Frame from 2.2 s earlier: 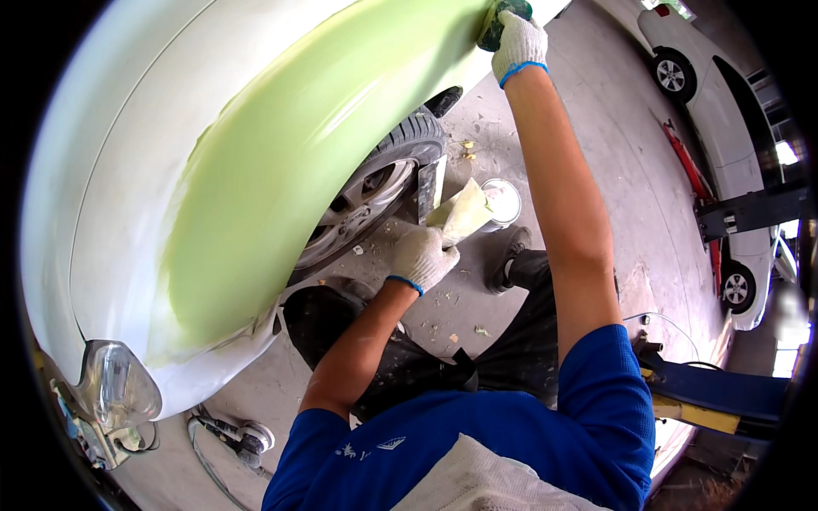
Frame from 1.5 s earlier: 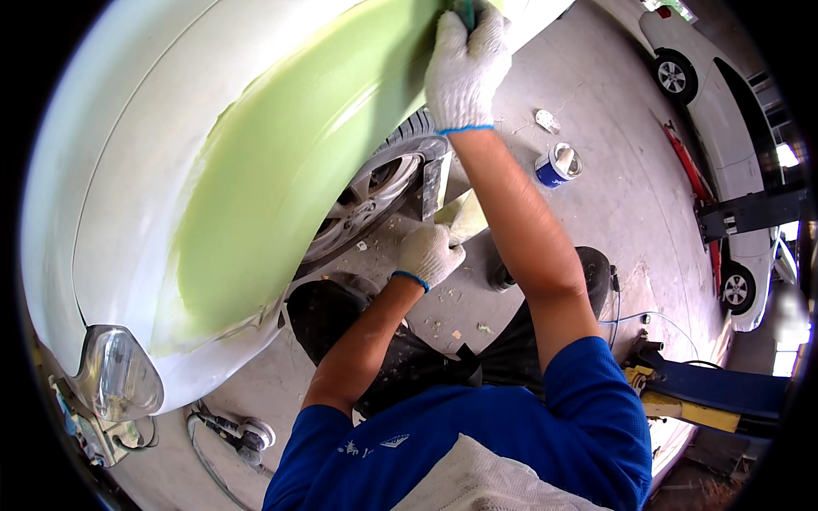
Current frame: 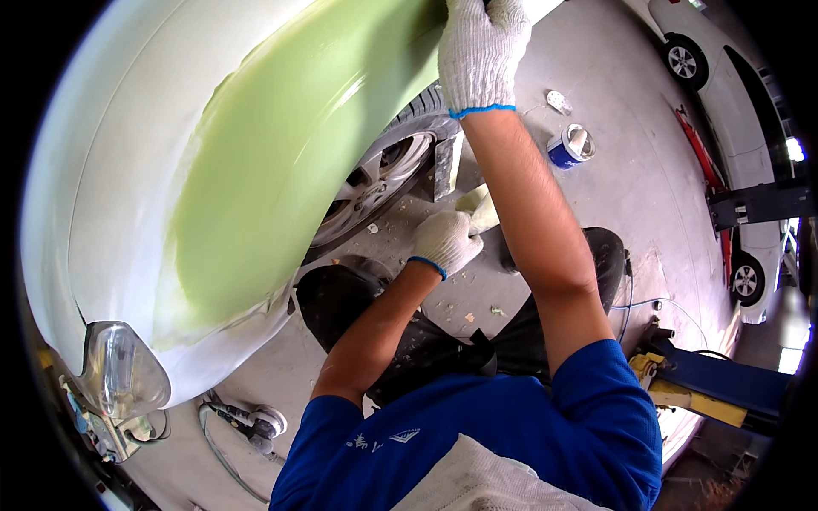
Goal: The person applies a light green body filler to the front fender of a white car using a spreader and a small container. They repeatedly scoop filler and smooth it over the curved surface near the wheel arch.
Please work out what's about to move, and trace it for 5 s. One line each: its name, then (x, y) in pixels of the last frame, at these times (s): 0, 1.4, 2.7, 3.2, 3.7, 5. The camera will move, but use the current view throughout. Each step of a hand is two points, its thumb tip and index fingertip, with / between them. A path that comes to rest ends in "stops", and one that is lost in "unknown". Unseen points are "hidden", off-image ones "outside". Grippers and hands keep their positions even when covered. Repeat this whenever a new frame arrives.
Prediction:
dark green plastic spreader: hidden (215, 310) (532, 15) (524, 3) outside (225, 226)
pair of filler-coated putty knives: (477, 210) (497, 204) (493, 208) (494, 211) (498, 212) (510, 214)
right hand: (465, 8)/outside (238, 326)/(194, 288) (536, 8)/outside outside outside (248, 230)/(218, 181)

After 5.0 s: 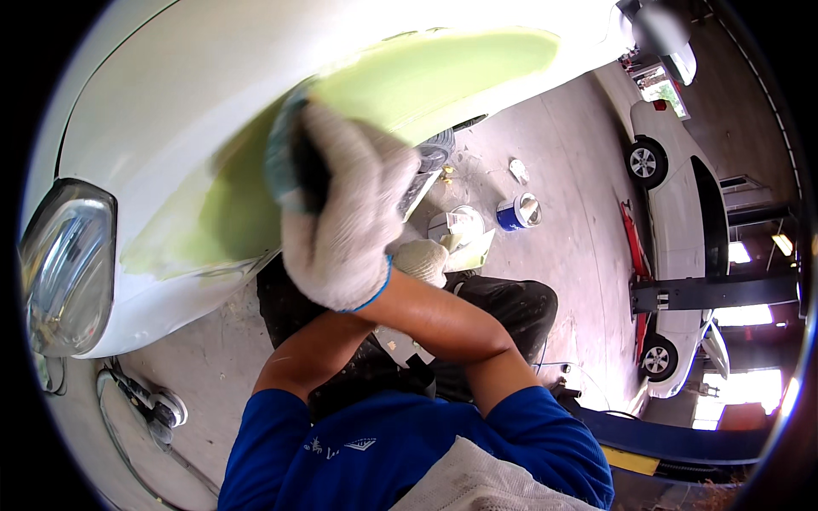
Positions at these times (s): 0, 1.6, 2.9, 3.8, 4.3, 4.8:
dark green plastic spreader: (291, 153) (531, 85) (585, 220) (539, 94) (546, 75) (549, 67)
pair of filler-coated putty knives: (468, 253) (450, 252) (458, 201) (459, 210) (458, 211) (466, 216)
left hand: (436, 272)/(432, 265) (425, 273)/(421, 265) (455, 248)/(451, 235) (454, 245)/(442, 238) (453, 251)/(440, 244) (455, 251)/(437, 244)
right hand: (304, 170)/(325, 104) (530, 85)/(533, 75) (580, 230)/(589, 204) (548, 91)/(552, 87) (545, 70)/(549, 63) (553, 61)/(557, 50)

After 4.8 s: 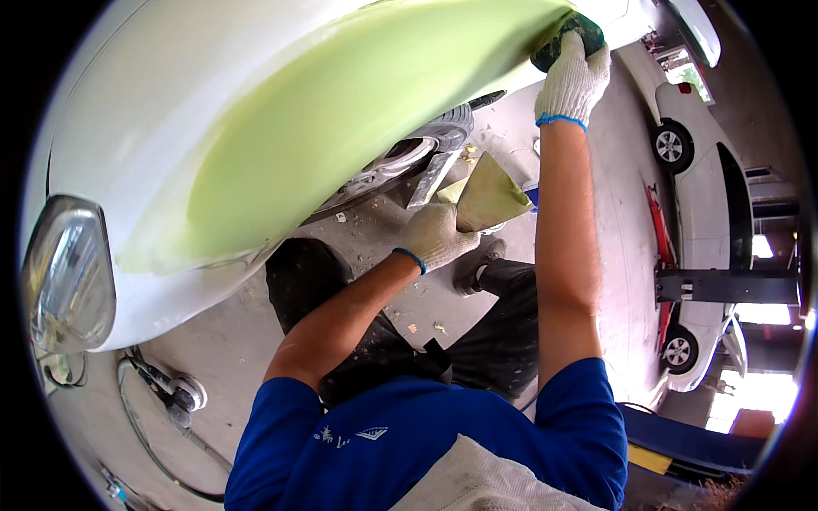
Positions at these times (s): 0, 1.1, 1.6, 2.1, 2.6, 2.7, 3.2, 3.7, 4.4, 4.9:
dark green plastic spreader: (567, 40) (443, 55) (241, 190) (492, 194) (548, 207) (545, 191) (544, 70) (453, 93) (578, 206) (565, 217)
pair of filler-coated putty knives: (486, 198) (533, 202) (496, 202) (452, 181) (479, 181) (472, 173) (470, 187) (503, 198) (476, 179) (481, 183)
left hand: (474, 235)/(456, 228) (484, 228)/(469, 217) (473, 235)/(456, 226) (469, 215)/(456, 207) (482, 229)/(471, 228) (478, 220)/(466, 225) (470, 225)/(455, 220) (471, 228)/(458, 211) (474, 227)/(462, 224) (483, 229)/(476, 216)
right hand: (571, 33)/(575, 22) (429, 66)/(455, 23) (243, 218)/(234, 147) (479, 214)/(485, 175) (546, 214)/(541, 189) (548, 196)/(541, 176) (550, 66)/(552, 58) (450, 105)/(454, 77) (572, 215)/(577, 187) (565, 229)/(565, 207)

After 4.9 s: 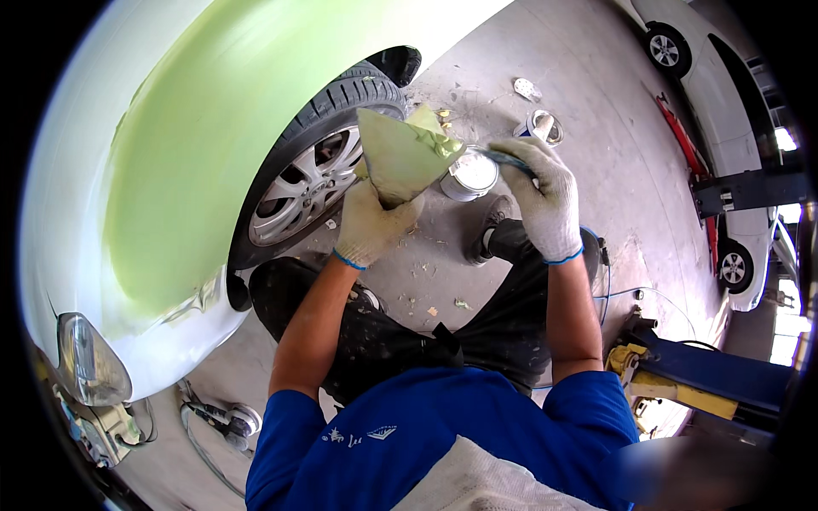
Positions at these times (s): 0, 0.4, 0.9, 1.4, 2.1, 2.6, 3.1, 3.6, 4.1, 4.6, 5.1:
dark green plastic spreader: (501, 157) (439, 187) (454, 0) outside outside outside (351, 2) (239, 81) (111, 255) (151, 287) (449, 3)
pair of filler-coated putty knives: (403, 153) (407, 149) (415, 165) (425, 177) (437, 178) (447, 185) (439, 189) (467, 181) (443, 185) (417, 172) (426, 187)
left hand: (420, 201)/(413, 189) (418, 193)/(408, 185) (420, 203)/(407, 200) (424, 215)/(409, 208) (427, 219)/(410, 216) (432, 228)/(415, 226) (437, 234)/(421, 226) (443, 224)/(443, 198) (423, 227)/(407, 220) (411, 214)/(407, 205) (416, 222)/(404, 217)
right hand: (509, 171)/(494, 145) (464, 194)/(442, 170) outside outside outside outside outside (246, 89)/(242, 43) (143, 274)/(105, 248) (177, 298)/(148, 276) outside

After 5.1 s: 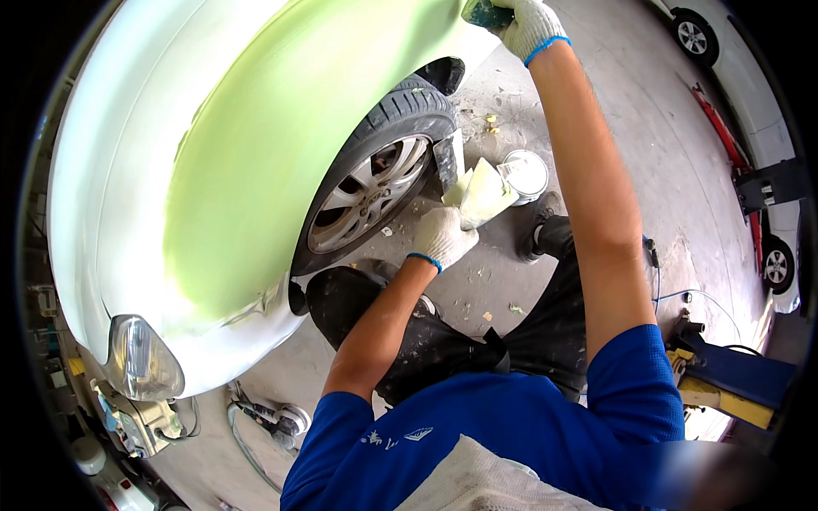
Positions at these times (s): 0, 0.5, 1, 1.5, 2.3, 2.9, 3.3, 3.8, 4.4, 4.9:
dark green plastic spreader: (486, 13) (483, 9) (464, 9) (430, 27) (286, 146) (187, 303) (202, 315) (504, 24) (417, 25) (236, 324)
pair of filler-coated putty knives: (481, 194) (489, 199) (494, 202) (501, 205) (515, 201) (495, 203) (492, 194) (487, 203) (493, 205) (484, 198)
left hand: (472, 228)/(460, 224) (478, 232)/(465, 227) (478, 239)/(466, 233) (481, 247)/(467, 238) (488, 235)/(480, 224) (473, 246)/(462, 236) (472, 235)/(461, 228) (473, 239)/(460, 230) (478, 239)/(468, 231) (470, 234)/(457, 226)
right hand: outside outside outside outside (276, 131)/(259, 82) (218, 317)/(176, 286) (251, 326)/(209, 304) (501, 23)/(500, 11) (418, 38)/(408, 17) (276, 319)/(233, 305)

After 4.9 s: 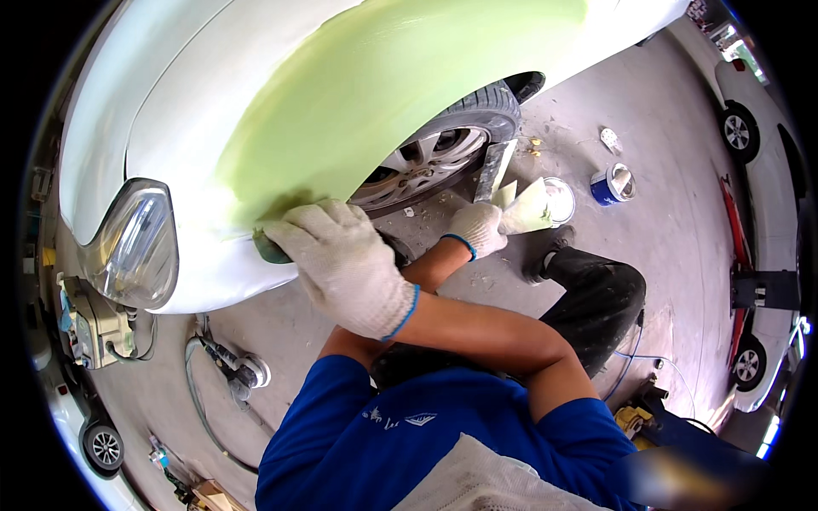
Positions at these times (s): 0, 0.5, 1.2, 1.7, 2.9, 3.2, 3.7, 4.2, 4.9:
dark green plastic spreader: (274, 243) (627, 183) (640, 127) (603, 23) (485, 58) (599, 52) (599, 106) (556, 158) (594, 37)
pair of filler-coated putty knives: (524, 208) (541, 183) (524, 169) (523, 177) (524, 183) (524, 184) (513, 161) (508, 156) (509, 166)
left hand: (502, 237)/(490, 226) (528, 227)/(527, 212) (525, 207)/(516, 197) (520, 213)/(511, 203) (507, 217)/(499, 208) (518, 220)/(507, 216) (516, 200)/(503, 201) (512, 193)/(495, 196) (509, 201)/(494, 198)
right hand: (319, 252)/(281, 219) (630, 196)/(633, 162) (646, 133)/(648, 114) (603, 20)/(604, 10) (485, 92)/(464, 48) (601, 49)/(606, 41) (601, 112)/(596, 94) (560, 170)/(561, 148) (601, 32)/(602, 26)

